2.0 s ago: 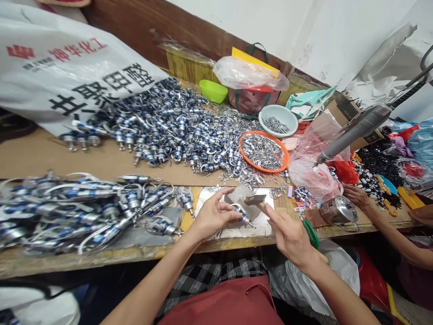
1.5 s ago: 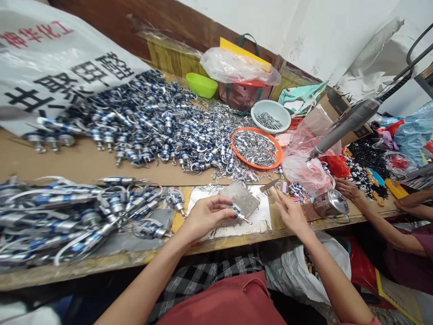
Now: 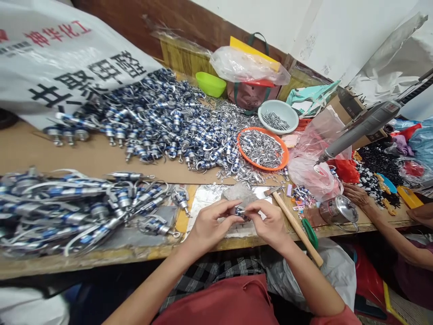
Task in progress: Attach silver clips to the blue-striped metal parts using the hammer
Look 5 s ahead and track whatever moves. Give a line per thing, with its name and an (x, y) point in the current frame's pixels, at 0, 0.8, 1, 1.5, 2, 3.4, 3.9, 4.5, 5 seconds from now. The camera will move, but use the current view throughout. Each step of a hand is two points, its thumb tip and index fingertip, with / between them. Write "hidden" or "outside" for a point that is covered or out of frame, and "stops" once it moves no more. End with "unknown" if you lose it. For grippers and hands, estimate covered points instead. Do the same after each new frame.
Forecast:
wooden-handled hammer: (294, 223) (294, 223) (294, 223) (294, 223) (294, 223) (294, 223) (287, 209) (276, 226) (285, 209)
blue-striped metal part: (239, 211) (241, 216) (241, 221) (241, 218) (240, 215) (240, 215) (241, 216) (239, 217) (35, 184)
small silver clip: (242, 209) (240, 216) (240, 219) (235, 210) (235, 208) (233, 208) (235, 208) (234, 209) hidden
left hand: (240, 216)/(244, 205) (238, 217)/(241, 223) (239, 222)/(243, 225) (244, 222)/(236, 198) (243, 219)/(232, 192) (243, 219)/(234, 192) (243, 219)/(233, 192) (241, 218)/(230, 190) (83, 188)/(82, 170)
right hand: (250, 211)/(243, 214) (256, 224)/(240, 221) (252, 226)/(241, 222) (268, 203)/(261, 202) (271, 210)/(266, 211) (242, 206)/(237, 210) (285, 215)/(283, 206) (281, 232)/(271, 215) (286, 213)/(285, 204)

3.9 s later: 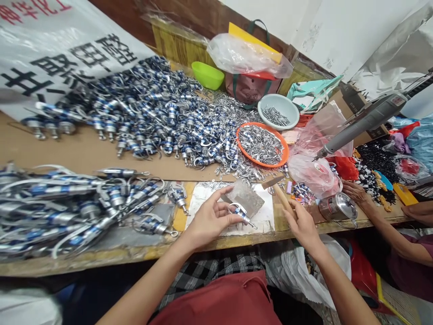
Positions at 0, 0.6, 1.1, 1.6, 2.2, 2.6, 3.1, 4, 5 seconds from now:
wooden-handled hammer: (288, 207) (277, 225) (285, 206) (289, 210) (296, 220) stops
blue-striped metal part: (241, 214) (239, 215) (12, 181) hidden hidden hidden hidden hidden hidden
blue-striped metal part: hidden hidden hidden (202, 165) (241, 206) (237, 207) (239, 210) (239, 219) (239, 224)
small silver clip: hidden hidden hidden hidden (262, 179) (235, 202) (237, 209) (237, 216) (237, 222)
left hand: (244, 217)/(232, 189) (242, 216)/(229, 187) (70, 186)/(67, 166) (202, 164)/(203, 168) (236, 208)/(237, 209) (235, 209)/(235, 207) (235, 213)/(235, 209) (237, 217)/(237, 222) (239, 220)/(236, 225)
right hand: (285, 212)/(283, 203) (281, 229)/(272, 213) (286, 210)/(285, 201) (254, 177)/(250, 173) (261, 182)/(258, 185) (244, 204)/(239, 208) (250, 220)/(241, 216) (251, 221)/(239, 219) (252, 230)/(238, 228)

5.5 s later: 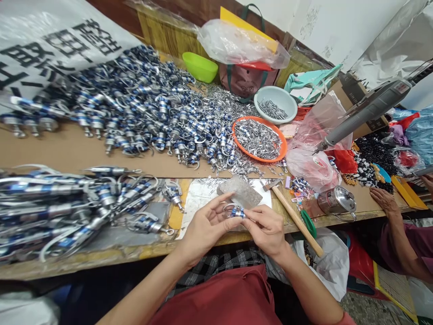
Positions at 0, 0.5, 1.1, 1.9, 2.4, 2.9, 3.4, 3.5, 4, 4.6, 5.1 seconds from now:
wooden-handled hammer: (294, 217) (294, 217) (294, 217) (289, 206) (277, 210) (280, 215) (288, 209) (283, 206) (287, 211) (296, 221) (296, 221)
small silver clip: hidden hidden hidden hidden hidden hidden hidden hidden (259, 170) (234, 205) (237, 209)
left hand: (240, 213)/(235, 195) (237, 208)/(225, 185) (236, 208)/(224, 184) (237, 207)/(224, 182) (237, 207)/(223, 183) (236, 207)/(222, 182) (235, 207)/(233, 206) (235, 207)/(234, 206) (234, 206)/(238, 200) (233, 209)/(238, 204) (236, 211)/(237, 214)
right hand: (244, 220)/(239, 215) (263, 182)/(257, 175) (236, 205)/(231, 206) (279, 192)/(276, 186) (278, 216)/(265, 199) (279, 221)/(262, 204) (284, 206)/(282, 197) (280, 195)/(276, 189) (260, 177)/(255, 175) (239, 210)/(235, 209) (252, 221)/(238, 218)

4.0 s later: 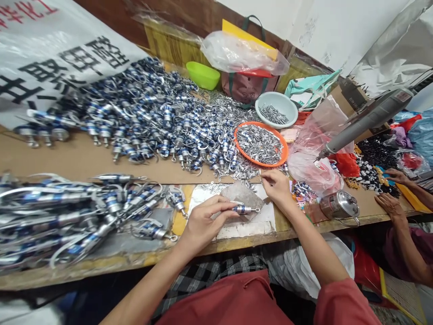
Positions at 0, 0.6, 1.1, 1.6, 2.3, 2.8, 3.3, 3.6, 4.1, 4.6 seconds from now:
wooden-handled hammer: (290, 216) (299, 228) (299, 228) (299, 228) (299, 228) (299, 228) (284, 211) (283, 219) (284, 224) (289, 225)
blue-striped metal part: (242, 209) (237, 213) (241, 218) stops
small silver clip: (261, 175) (236, 211) (239, 215) (232, 207) (232, 207) (232, 208) (233, 207) (234, 207) (234, 208) hidden
left hand: (236, 211)/(240, 206) (235, 215)/(240, 209) (238, 217)/(239, 220) (242, 215)/(236, 195) (242, 215)/(230, 187) (241, 216)/(231, 187) (242, 215)/(231, 186) (243, 215)/(230, 187) (243, 215)/(229, 187) (238, 218)/(236, 217)
right hand: (262, 181)/(256, 179) (242, 216)/(237, 216) (254, 227)/(241, 225) (266, 193)/(261, 191) (256, 202)/(248, 205) (244, 210)/(232, 212) (281, 210)/(282, 202) (276, 219)/(271, 202) (275, 220)/(268, 203) (269, 185)/(263, 184)

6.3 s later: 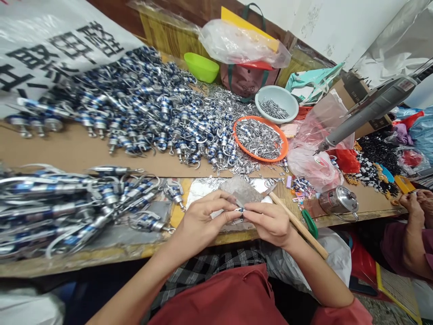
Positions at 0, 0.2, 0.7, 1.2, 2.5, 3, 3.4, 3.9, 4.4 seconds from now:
wooden-handled hammer: (296, 222) (296, 222) (296, 222) (296, 222) (278, 206) (282, 207) (283, 204) (299, 221) (299, 221)
blue-striped metal part: (240, 211) (240, 211) (239, 210) (236, 208) (236, 208) (230, 206) hidden hidden hidden
blue-striped metal part: hidden hidden hidden hidden hidden hidden hidden (194, 156) (201, 162)
small silver clip: (238, 209) (237, 206) (231, 202) (229, 200) (229, 200) (224, 198) hidden hidden hidden
left hand: (239, 211)/(241, 215) (244, 219)/(242, 205) (243, 213)/(232, 185) (238, 212)/(227, 183) (241, 212)/(228, 182) (231, 207)/(220, 180) unknown
right hand: (253, 217)/(240, 216) (248, 218)/(241, 215) (263, 177)/(256, 178) (246, 202)/(235, 206) (277, 213)/(266, 197) (280, 210)/(276, 193) (283, 205)/(282, 196) (254, 171)/(251, 164) (258, 165)/(255, 162)

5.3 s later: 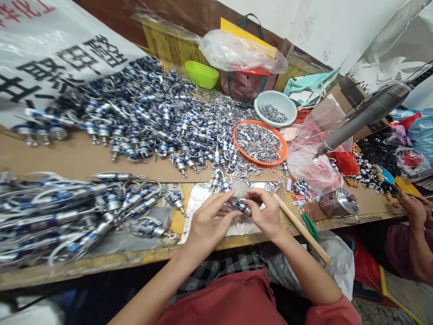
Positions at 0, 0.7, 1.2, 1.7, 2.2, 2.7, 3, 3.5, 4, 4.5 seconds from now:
wooden-handled hammer: (298, 224) (298, 224) (298, 224) (298, 224) (298, 224) (298, 224) (298, 224) (298, 224) (298, 224) (288, 212)
blue-striped metal part: (240, 206) (241, 205) (239, 209) (239, 219) stops
small silver clip: hidden (240, 199) (237, 206) (237, 216) (233, 212) stops
left hand: (238, 211)/(237, 191) (239, 204)/(242, 202) (238, 210)/(232, 213) (238, 214)/(236, 219) (243, 217)/(231, 196) (243, 215)/(224, 208) stops
right hand: (247, 200)/(245, 194) (245, 201)/(248, 192) (252, 220)/(241, 218) (249, 221)/(239, 220) (255, 199)/(251, 200) (259, 188)/(250, 184) (258, 186)/(249, 183) (260, 183)/(257, 181) (245, 213)/(236, 215) (282, 206)/(278, 195)

